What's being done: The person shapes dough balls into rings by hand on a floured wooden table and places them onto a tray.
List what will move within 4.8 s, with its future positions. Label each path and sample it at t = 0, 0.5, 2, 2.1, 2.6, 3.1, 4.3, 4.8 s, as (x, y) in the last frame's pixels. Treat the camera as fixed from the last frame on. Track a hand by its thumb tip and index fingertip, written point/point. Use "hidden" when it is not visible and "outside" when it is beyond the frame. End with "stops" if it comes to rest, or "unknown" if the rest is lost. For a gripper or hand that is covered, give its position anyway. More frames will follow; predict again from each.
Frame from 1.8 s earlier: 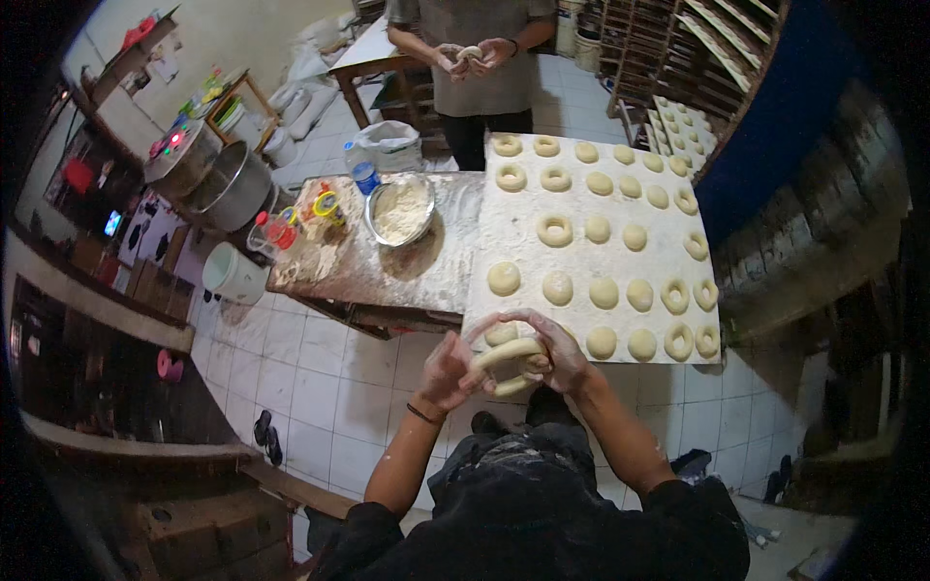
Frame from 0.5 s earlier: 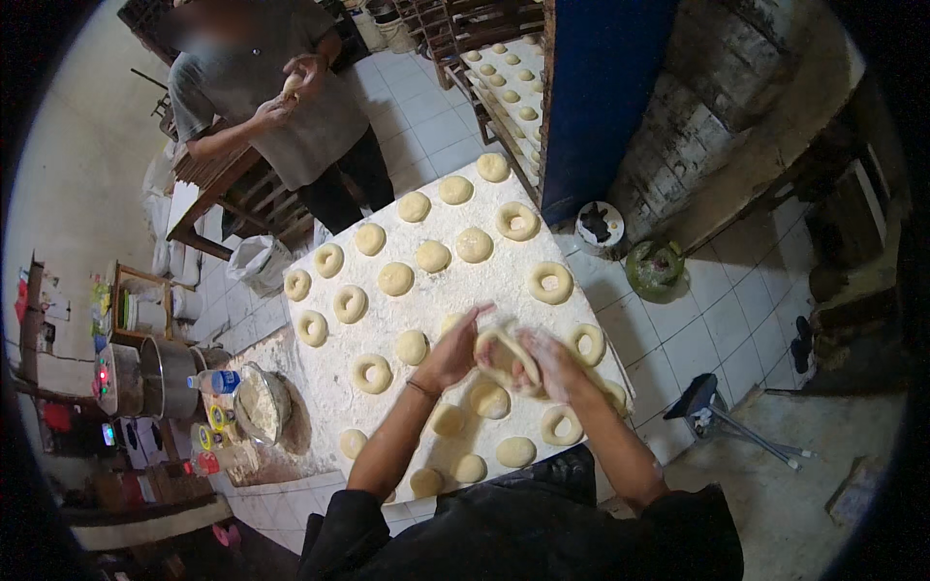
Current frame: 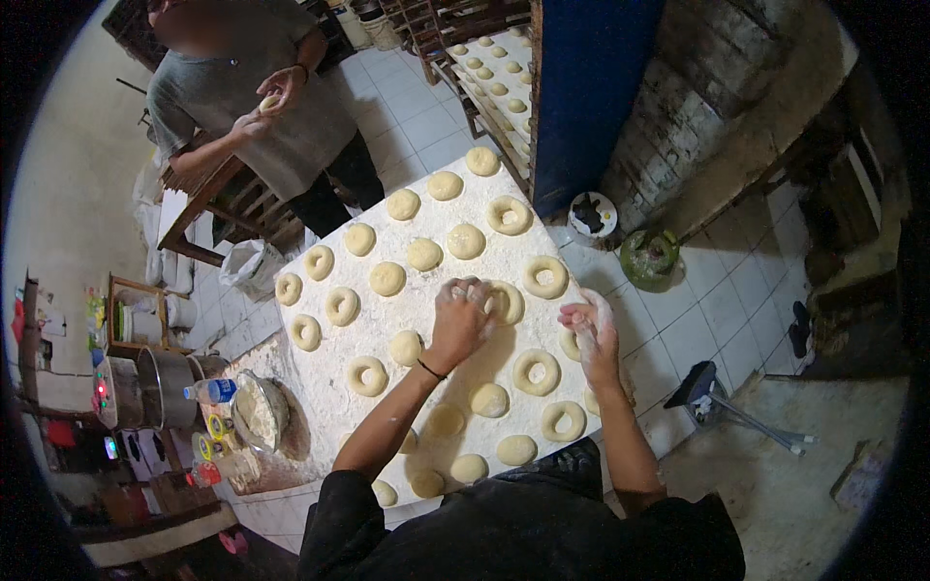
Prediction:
dough piece: (451, 326) (451, 326) (366, 580) outside (400, 579) (465, 478) (452, 322) (452, 322)
dough piece: (407, 347) (407, 347) (407, 347) (407, 347) (407, 347) (407, 347) (408, 355) (362, 477)
left hand: (492, 317)/(488, 285) (497, 360)/(486, 331) outside/(330, 579) outside/(353, 573) (335, 557)/(358, 539) (432, 438)/(453, 414) (462, 437)/(444, 411) (362, 477)/(352, 460)
right hand: (574, 312)/(579, 292) (460, 300)/(457, 283) (379, 566)/(361, 548) (375, 572)/(346, 556) (420, 573)/(392, 562) (475, 442)/(459, 446) (424, 352)/(413, 339) (375, 473)/(365, 456)

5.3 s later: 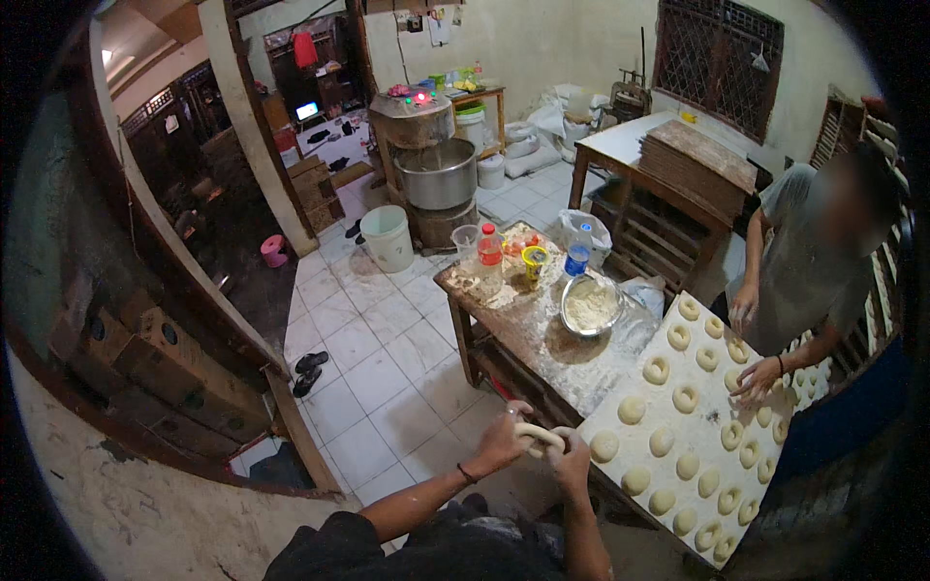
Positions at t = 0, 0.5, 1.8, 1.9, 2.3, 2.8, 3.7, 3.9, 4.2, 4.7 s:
dough piece: (539, 437) (567, 457) (702, 435) (710, 423) stops
dough piece: (708, 482) (708, 482) (708, 482) (708, 482) (707, 482) (700, 450) (544, 418) (556, 446) (584, 469) (675, 481)
left hand: (535, 443)/(537, 414) (555, 441)/(582, 444) (707, 412)/(699, 393) (709, 412)/(706, 386) (682, 441)/(695, 426) (692, 461)/(694, 442) (532, 410)/(543, 395) (531, 421)/(564, 437) (566, 439)/(578, 461) (676, 435)/(683, 461)
right hand: (551, 447)/(554, 432) (606, 423)/(593, 399) (726, 427)/(716, 425) (727, 420)/(733, 418) (698, 491)/(701, 479) (691, 458)/(698, 450) (546, 429)/(562, 405) (617, 428)/(600, 392) (656, 457)/(640, 419) (701, 490)/(697, 484)

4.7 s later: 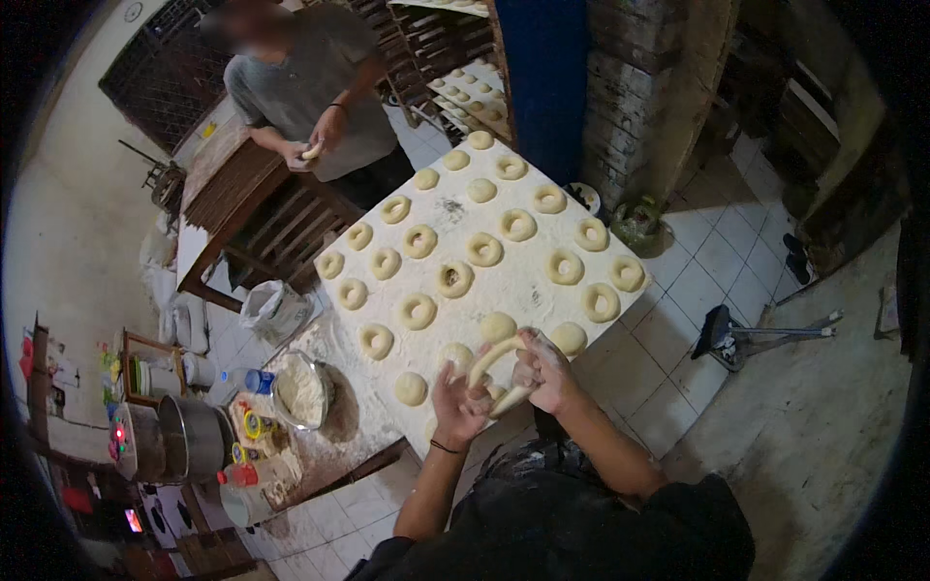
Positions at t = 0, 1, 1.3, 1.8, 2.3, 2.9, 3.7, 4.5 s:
dough piece: (501, 375) (533, 297) stops
dough piece: (497, 327) (497, 327) (501, 343) (478, 379) (452, 509) (467, 559) (508, 383) (493, 326)
left hand: (445, 360)/(482, 354) (458, 326)/(450, 309) (479, 357)/(471, 342) (482, 380)/(460, 365) (445, 518)/(424, 496) (424, 549)/(455, 524) (482, 350)/(469, 334) (504, 357)/(498, 332)
right hand: (529, 336)/(519, 337) (503, 319)/(498, 309) (513, 347)/(500, 334) (485, 379)/(480, 366) (461, 492)/(450, 484) (454, 531)/(428, 530) (533, 357)/(515, 350) (586, 355)/(575, 345)

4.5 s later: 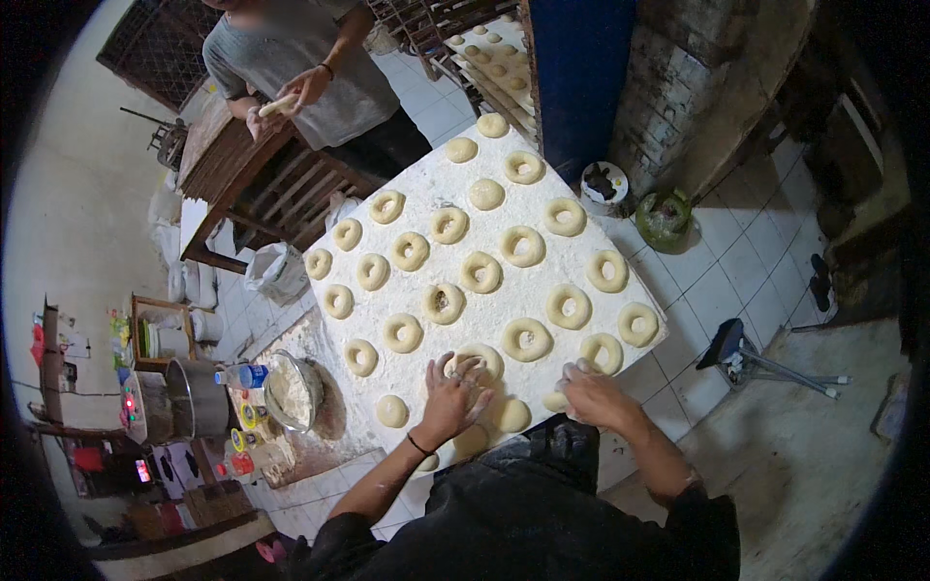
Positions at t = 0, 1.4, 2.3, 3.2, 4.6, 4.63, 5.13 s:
dough piece: (558, 399) (313, 527) (387, 483) (550, 402) (557, 382) stops
dough piece: (510, 414) (510, 414) (510, 414) (510, 414) (391, 489) (380, 490) (338, 546)
left hand: (488, 395)/(483, 368) (263, 500)/(285, 466) (356, 454)/(383, 445) (546, 370)/(545, 337) (392, 496)/(376, 470) (375, 491)/(357, 468) (298, 532)/(324, 509)
right hand: (575, 401)/(565, 389) (321, 512)/(308, 499) (419, 455)/(405, 445) (587, 391)/(573, 379) (402, 485)/(394, 471) (395, 492)/(387, 480) (328, 529)/(315, 513)

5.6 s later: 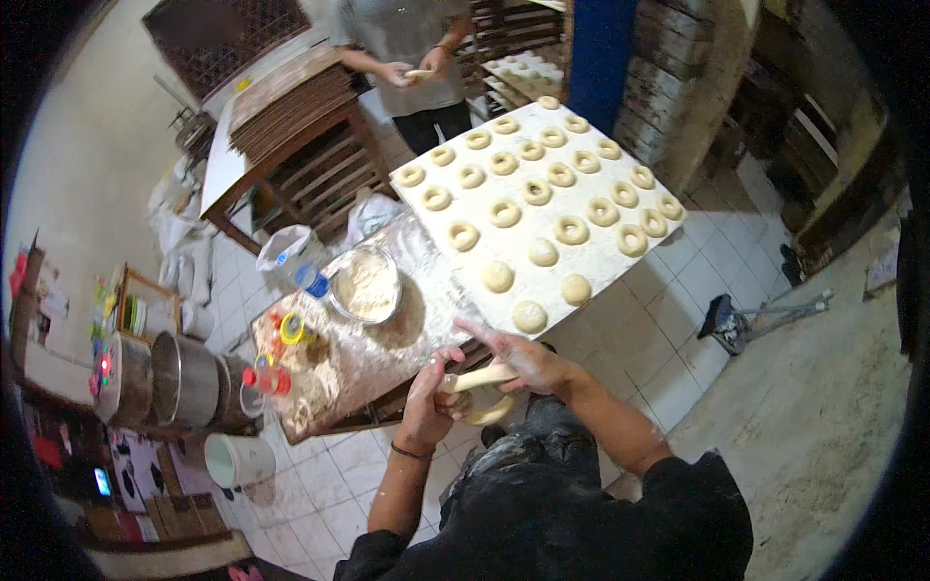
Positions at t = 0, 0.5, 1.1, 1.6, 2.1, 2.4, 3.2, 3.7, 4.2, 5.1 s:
dough piece: (482, 394) (595, 322) (606, 262) stops
dough piece: (575, 289) (575, 289) (571, 293) (586, 258) (505, 357) (457, 424) (499, 439) (573, 368) (570, 284) (570, 284)
dough piece: (542, 253) (542, 253) (542, 253) (542, 253) (542, 253) (542, 253) (542, 253) (542, 253) (542, 253) (503, 323)
left hand: (437, 353)/(460, 356) (586, 280)/(591, 288) (576, 256)/(566, 234) (588, 267)/(574, 253) (501, 355)/(478, 334) (427, 439)/(429, 407) (435, 400)/(471, 388) (556, 325)/(574, 329) (559, 293)/(546, 264) (508, 323)/(489, 307)
right hand: (497, 339)/(466, 324) (614, 293)/(599, 294) (579, 309)/(576, 302) (590, 274)/(586, 256) (523, 357)/(522, 342) (478, 403)/(456, 385) (527, 392)/(485, 379) (581, 327)/(564, 337) (603, 262)/(601, 250) (511, 325)/(505, 307)

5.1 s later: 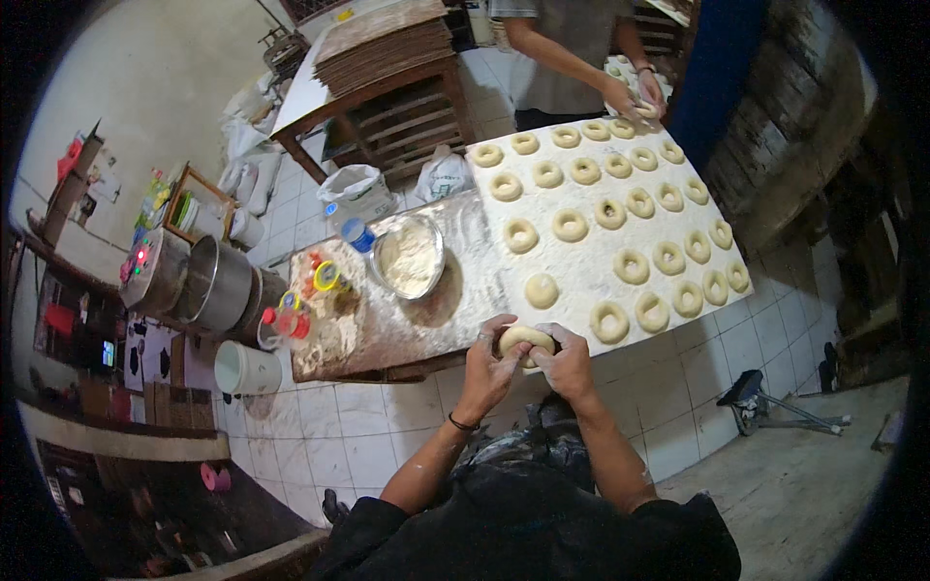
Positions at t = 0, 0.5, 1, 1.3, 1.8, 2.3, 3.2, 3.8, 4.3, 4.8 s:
dough piece: (525, 343) (405, 406) (420, 434) (465, 381) (583, 301) (590, 273) stops
dough piece: (557, 342) (557, 342) (557, 342) (557, 342) (557, 342) (553, 343) (494, 386) (411, 464) (463, 406) (554, 371)
left hand: (529, 347)/(517, 322) (385, 415)/(382, 383) (368, 412)/(406, 404) (412, 350)/(433, 352) (573, 266)/(566, 259) (548, 281)/(527, 254) (495, 393)/(480, 366) (369, 454)/(398, 432) (405, 384)/(425, 380) (531, 332)/(525, 326)
right hand: (532, 348)/(533, 327) (422, 400)/(419, 382) (449, 404)/(432, 371) (507, 362)/(498, 354) (612, 286)/(604, 279) (561, 351)/(550, 343) (504, 380)/(499, 362) (423, 421)/(398, 408) (507, 385)/(493, 373) (576, 354)/(562, 348)

